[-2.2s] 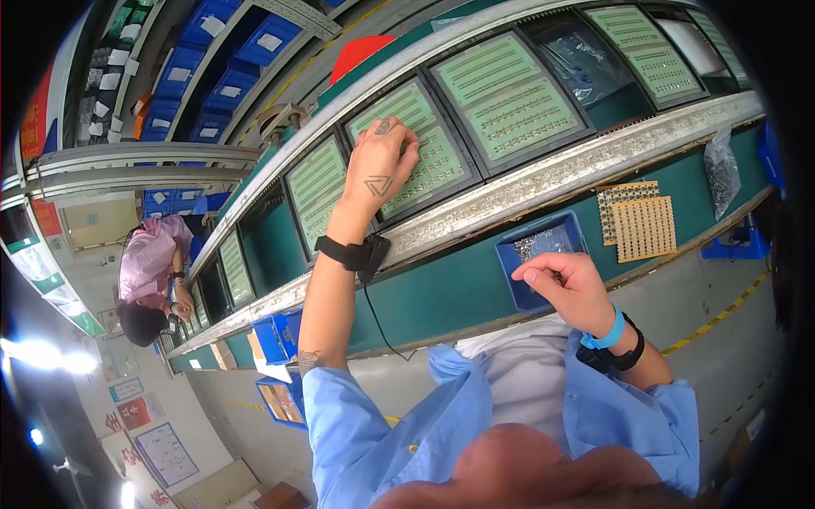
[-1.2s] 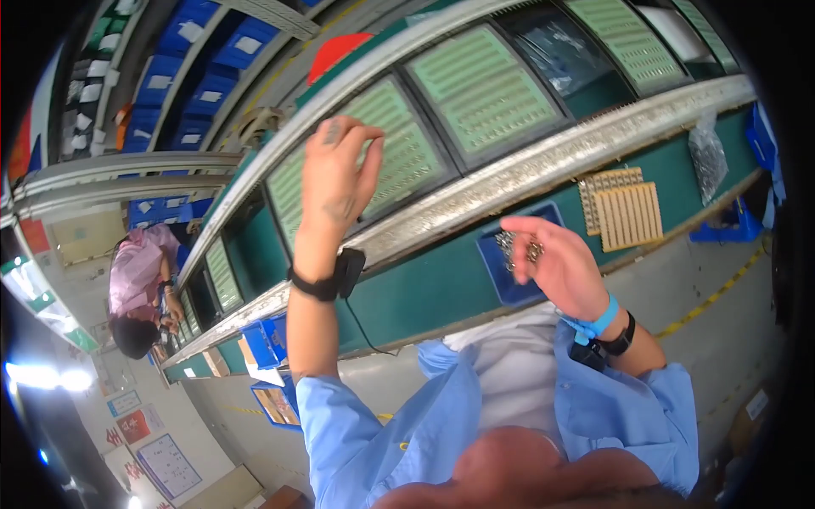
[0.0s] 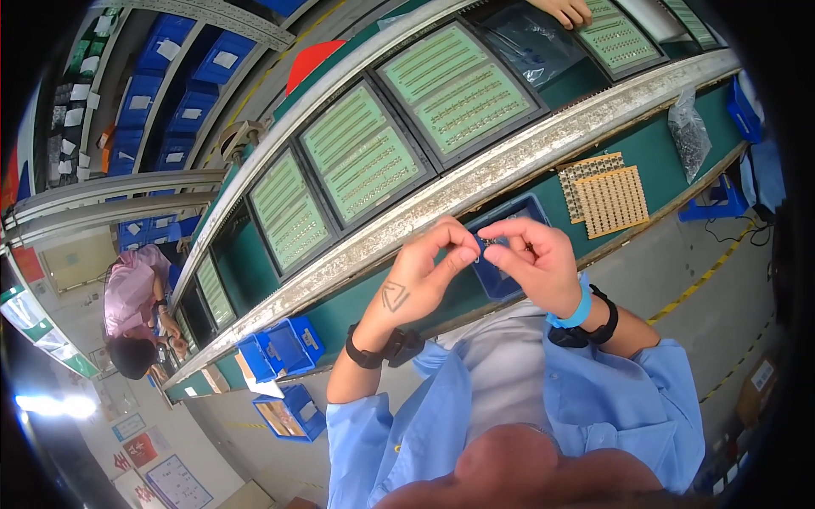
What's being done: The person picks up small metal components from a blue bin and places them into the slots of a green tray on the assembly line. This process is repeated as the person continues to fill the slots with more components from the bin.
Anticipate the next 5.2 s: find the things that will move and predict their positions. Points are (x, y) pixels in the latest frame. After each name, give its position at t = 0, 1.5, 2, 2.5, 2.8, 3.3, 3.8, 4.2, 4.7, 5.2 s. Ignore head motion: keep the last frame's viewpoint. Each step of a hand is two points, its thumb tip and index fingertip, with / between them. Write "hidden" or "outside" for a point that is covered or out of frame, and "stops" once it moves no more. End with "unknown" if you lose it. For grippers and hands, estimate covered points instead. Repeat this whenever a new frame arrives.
left hand: (474, 252)/(473, 251) (353, 157)/(350, 157) (372, 148)/(369, 146) (373, 148)/(369, 146) (374, 150)/(371, 145) (458, 250)/(470, 238) (478, 255)/(483, 245) (513, 251)/(508, 245) (493, 244)/(488, 241) (486, 257)/(483, 245)
right hand: (489, 256)/(479, 229) (491, 250)/(480, 257) (515, 226)/(488, 227) (512, 230)/(484, 229) (512, 231)/(484, 230) (533, 203)/(478, 222) (539, 203)/(477, 223) (537, 208)/(479, 226) (517, 228)/(487, 240) (501, 238)/(502, 249)

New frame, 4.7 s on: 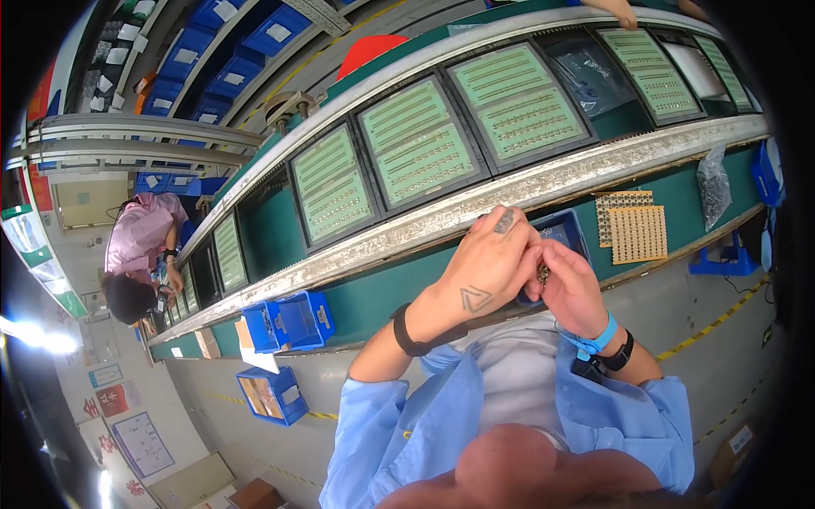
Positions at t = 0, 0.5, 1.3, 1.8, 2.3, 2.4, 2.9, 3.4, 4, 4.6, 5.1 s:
left hand: (531, 251)/(527, 248) (522, 263)/(522, 251) (400, 165)/(398, 161) (397, 166)/(395, 160) (524, 276)/(531, 266) (524, 276)/(529, 265) (525, 269)/(522, 261) (523, 264)/(523, 253) (519, 270)/(525, 263) (393, 164)/(393, 163) (401, 164)/(399, 165)
right hand: (555, 241)/(525, 247) (538, 248)/(537, 259) (532, 257)/(521, 260) (542, 249)/(522, 250) (582, 226)/(527, 232) (583, 226)/(527, 233) (576, 232)/(530, 233) (543, 254)/(529, 255) (531, 250)/(532, 260) (536, 250)/(530, 260) (538, 252)/(532, 261)

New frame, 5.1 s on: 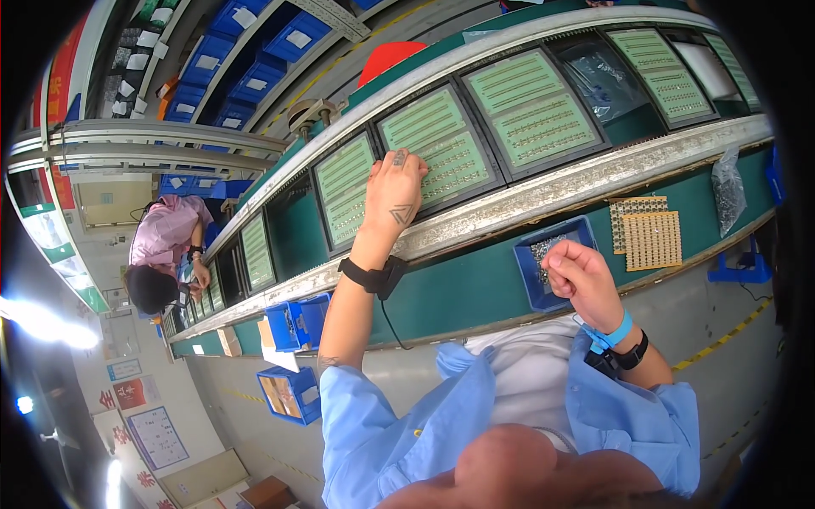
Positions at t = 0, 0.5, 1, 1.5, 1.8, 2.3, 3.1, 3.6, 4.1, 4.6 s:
left hand: (420, 171)/(419, 171) (418, 174)/(417, 173) (420, 172)/(414, 170) (534, 270)/(543, 264) (536, 270)/(543, 261) (531, 258)/(535, 252) (528, 261)/(527, 255) (503, 260)/(500, 258) (414, 169)/(409, 168) (416, 172)/(412, 170)
right hand: (552, 257)/(546, 267) (552, 257)/(547, 267) (556, 257)/(546, 261) (588, 225)/(539, 229) (575, 232)/(533, 233) (562, 236)/(529, 231) (535, 258)/(525, 262) (520, 268)/(519, 265) (531, 286)/(542, 284) (530, 286)/(538, 283)

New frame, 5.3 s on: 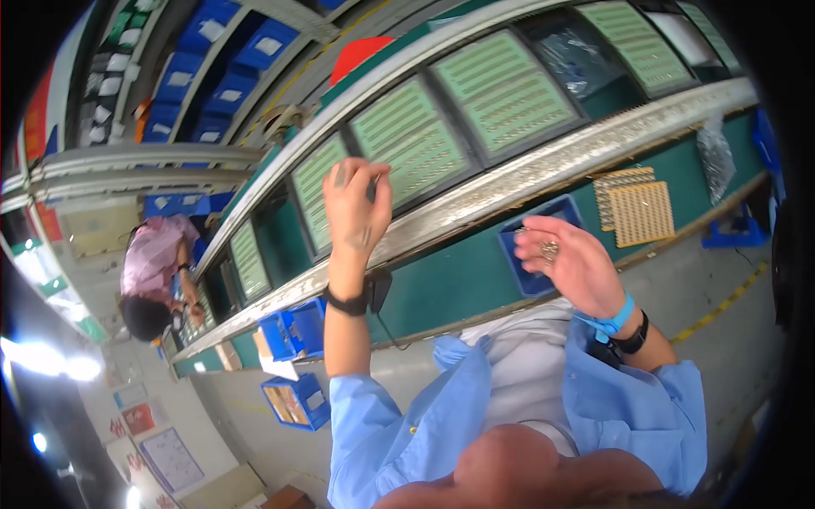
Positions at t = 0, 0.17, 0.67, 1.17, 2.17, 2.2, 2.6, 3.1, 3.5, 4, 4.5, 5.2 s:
handful of small metal components: (549, 251) (543, 249) (537, 255) hidden hidden hidden hidden hidden (540, 245) (535, 253) (536, 265) hidden
left hand: (389, 181)/(391, 174) (471, 234)/(481, 223) (515, 245)/(517, 235) (516, 250)/(517, 239) (490, 246)/(492, 239) (477, 234)/(479, 228) (392, 170)/(389, 169) (393, 171)/(388, 168) (391, 178)/(388, 174) (516, 250)/(532, 235) (511, 247)/(518, 235) (376, 172)/(373, 171)
right hand: (558, 226)/(523, 225) (578, 201)/(521, 209) (560, 212)/(514, 217) (527, 238)/(518, 245) (519, 240)/(514, 251) (520, 240)/(514, 249) (519, 247)/(508, 251) (520, 245)/(512, 249) (559, 206)/(515, 211) (578, 199)/(512, 209) (530, 236)/(509, 238) (529, 242)/(517, 243)

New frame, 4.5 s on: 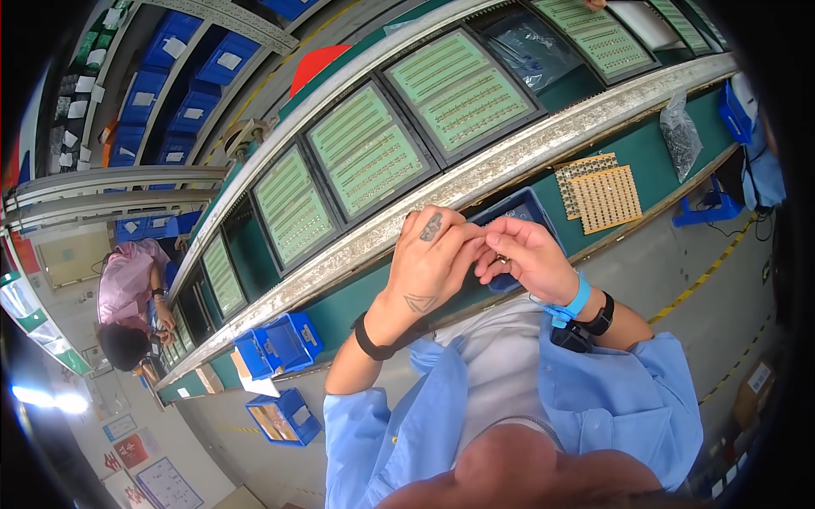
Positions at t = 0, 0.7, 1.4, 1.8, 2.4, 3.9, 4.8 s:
handful of small metal components: (503, 260) hidden hidden (494, 242) hidden hidden hidden
left hand: (477, 244)/(481, 231) (338, 180)/(335, 179) (341, 181)/(339, 180) (425, 231)/(426, 229) (487, 249)/(486, 243) (472, 251)/(478, 245) (349, 182)/(347, 181)
right hand: (495, 231)/(474, 235) (494, 238)/(482, 239) (489, 236)/(472, 236) (505, 200)/(466, 212) (502, 208)/(469, 222) (488, 238)/(487, 246) (488, 239)/(484, 246)

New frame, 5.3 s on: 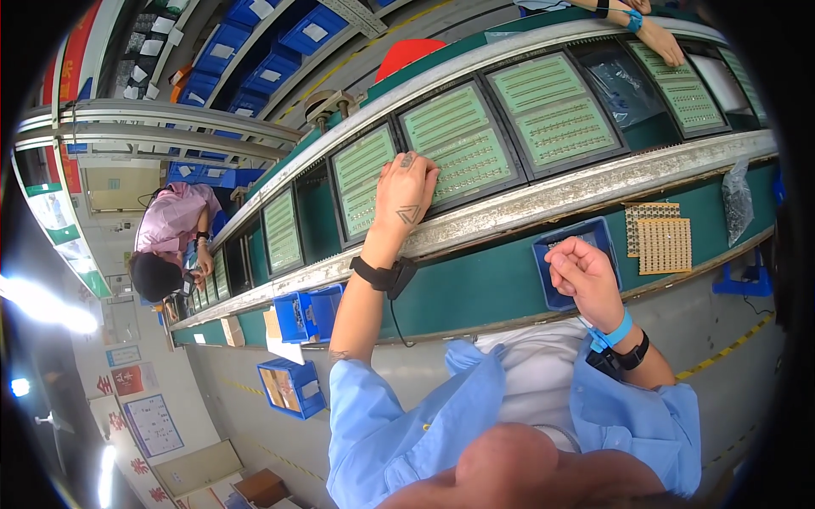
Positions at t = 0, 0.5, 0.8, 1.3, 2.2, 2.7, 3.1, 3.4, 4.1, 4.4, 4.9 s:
left hand: (434, 171)/(431, 171) (456, 193)/(455, 190) (536, 255)/(546, 246) (541, 247)/(542, 240) (546, 262)/(559, 248) (533, 261)/(537, 255) (412, 175)/(410, 171) (425, 174)/(423, 172) (423, 171)/(421, 170) (423, 169)/(421, 166) (441, 184)/(439, 180)
right hand: (554, 255)/(548, 260) (585, 228)/(547, 226) (595, 224)/(543, 225) (586, 232)/(538, 227) (556, 251)/(542, 250) (546, 254)/(541, 254) (587, 238)/(568, 233) (593, 244)/(571, 236) (594, 248)/(571, 239) (595, 248)/(572, 238) (609, 237)/(562, 232)

